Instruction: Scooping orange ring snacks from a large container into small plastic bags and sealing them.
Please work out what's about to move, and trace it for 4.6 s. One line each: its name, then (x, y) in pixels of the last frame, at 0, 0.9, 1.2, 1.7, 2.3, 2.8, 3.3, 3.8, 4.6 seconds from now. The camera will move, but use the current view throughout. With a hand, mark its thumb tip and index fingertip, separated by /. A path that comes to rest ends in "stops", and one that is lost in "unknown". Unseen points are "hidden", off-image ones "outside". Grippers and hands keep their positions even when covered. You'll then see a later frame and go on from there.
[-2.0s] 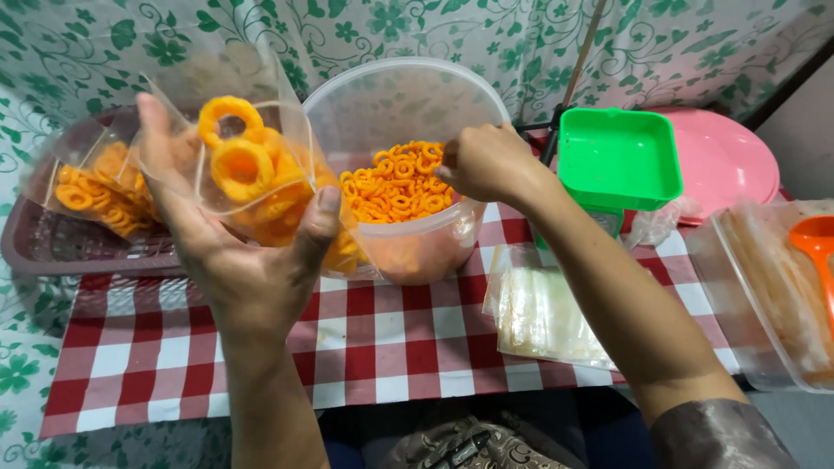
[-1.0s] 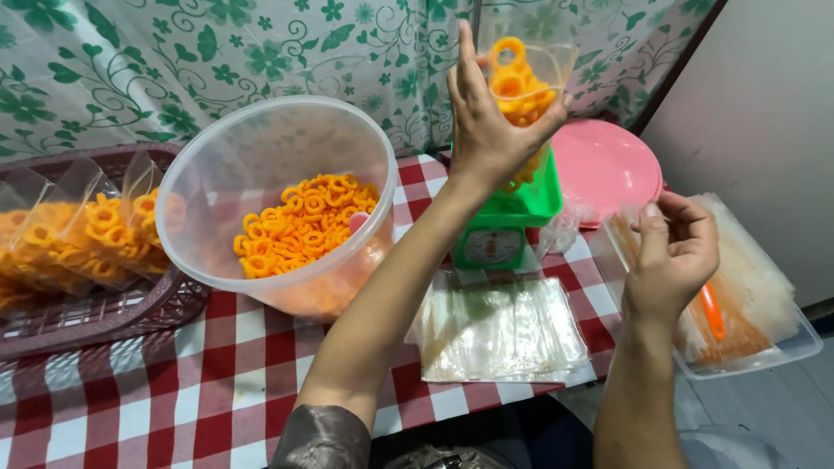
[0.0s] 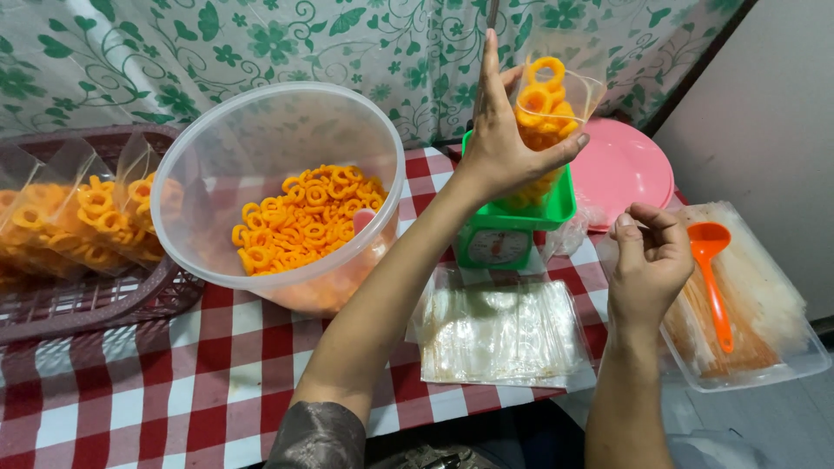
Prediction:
clear zip bag of orange ring snacks: (545, 126) (567, 97) (566, 176) (377, 363) (333, 408) (347, 424) (339, 403) (346, 404) (351, 396)
left hand: (584, 141)/(489, 34) (604, 133)/(495, 23) (620, 236)/(515, 89) (404, 403)/(365, 326) (359, 420)/(349, 344) (374, 396)/(371, 351) (364, 382)/(353, 333) (372, 373)/(362, 336) (355, 359)/(357, 341)
right hand: (627, 216)/(633, 211) (627, 192)/(657, 167) (602, 247)/(760, 142) (409, 374)/(400, 349) (346, 417)/(331, 373) (360, 392)/(350, 387) (350, 376)/(357, 356) (357, 376)/(346, 377) (384, 347)/(393, 318)

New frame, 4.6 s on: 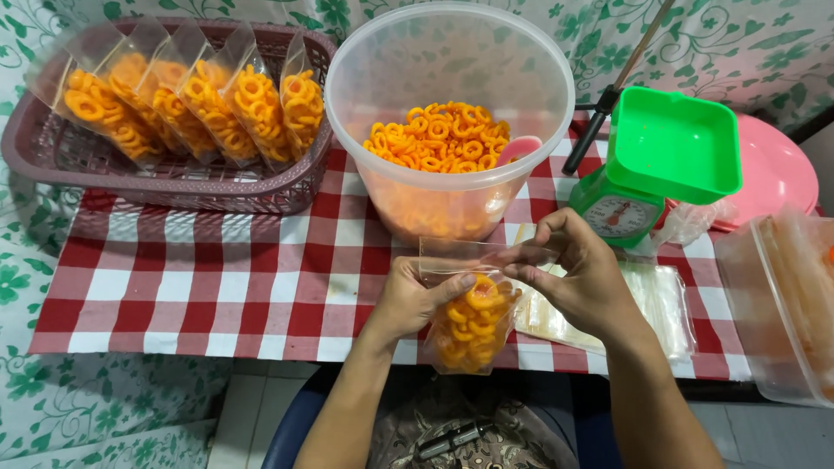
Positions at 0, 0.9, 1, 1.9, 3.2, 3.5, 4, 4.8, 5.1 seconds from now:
clear zip bag of orange ring snacks: (470, 313) (459, 286) (459, 280) stops
left hand: (483, 278)/(483, 265) (465, 259)/(464, 245) (464, 255)/(463, 240) (460, 251)/(458, 238) (460, 252)/(459, 237) (457, 252)/(454, 239) (451, 249)/(448, 237) (449, 256)/(448, 239) (459, 266)/(457, 247)
right hand: (510, 275)/(528, 248) (479, 259)/(478, 245) (481, 252)/(480, 239) (477, 242)/(476, 238) (477, 241)/(475, 238) (475, 242)/(476, 238) (494, 239)/(498, 239) (492, 249)/(493, 245) (486, 254)/(489, 253)

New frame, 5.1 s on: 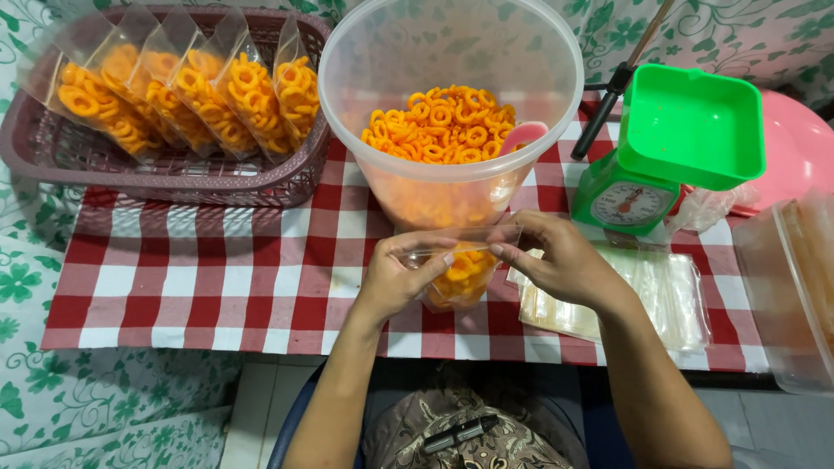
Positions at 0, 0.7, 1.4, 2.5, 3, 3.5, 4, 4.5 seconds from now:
right hand: (489, 247)/(493, 246) (483, 253)/(486, 244) (475, 242)/(474, 239) (479, 240)/(472, 230) (481, 241)/(473, 233) (490, 255)/(484, 224) (491, 252)/(491, 231) (488, 257)/(484, 222)

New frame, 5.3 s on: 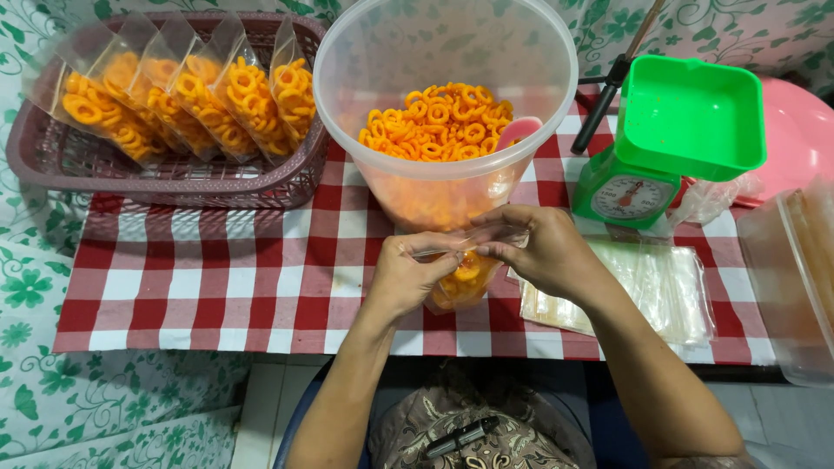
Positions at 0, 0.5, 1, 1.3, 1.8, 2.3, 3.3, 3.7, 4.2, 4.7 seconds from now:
left hand: (467, 257)/(468, 239) (470, 259)/(470, 240) (469, 258)/(469, 233) (445, 257)/(447, 243) (447, 256)/(449, 241) (446, 256)/(449, 243) (444, 259)/(449, 248) (445, 263)/(448, 251) (440, 264)/(445, 257) (443, 273)/(444, 263)
right hand: (474, 252)/(468, 226) (476, 249)/(473, 236) (479, 245)/(480, 238) (481, 243)/(481, 236) (481, 242)/(481, 235) (478, 248)/(475, 235) (475, 250)/(464, 245) stops

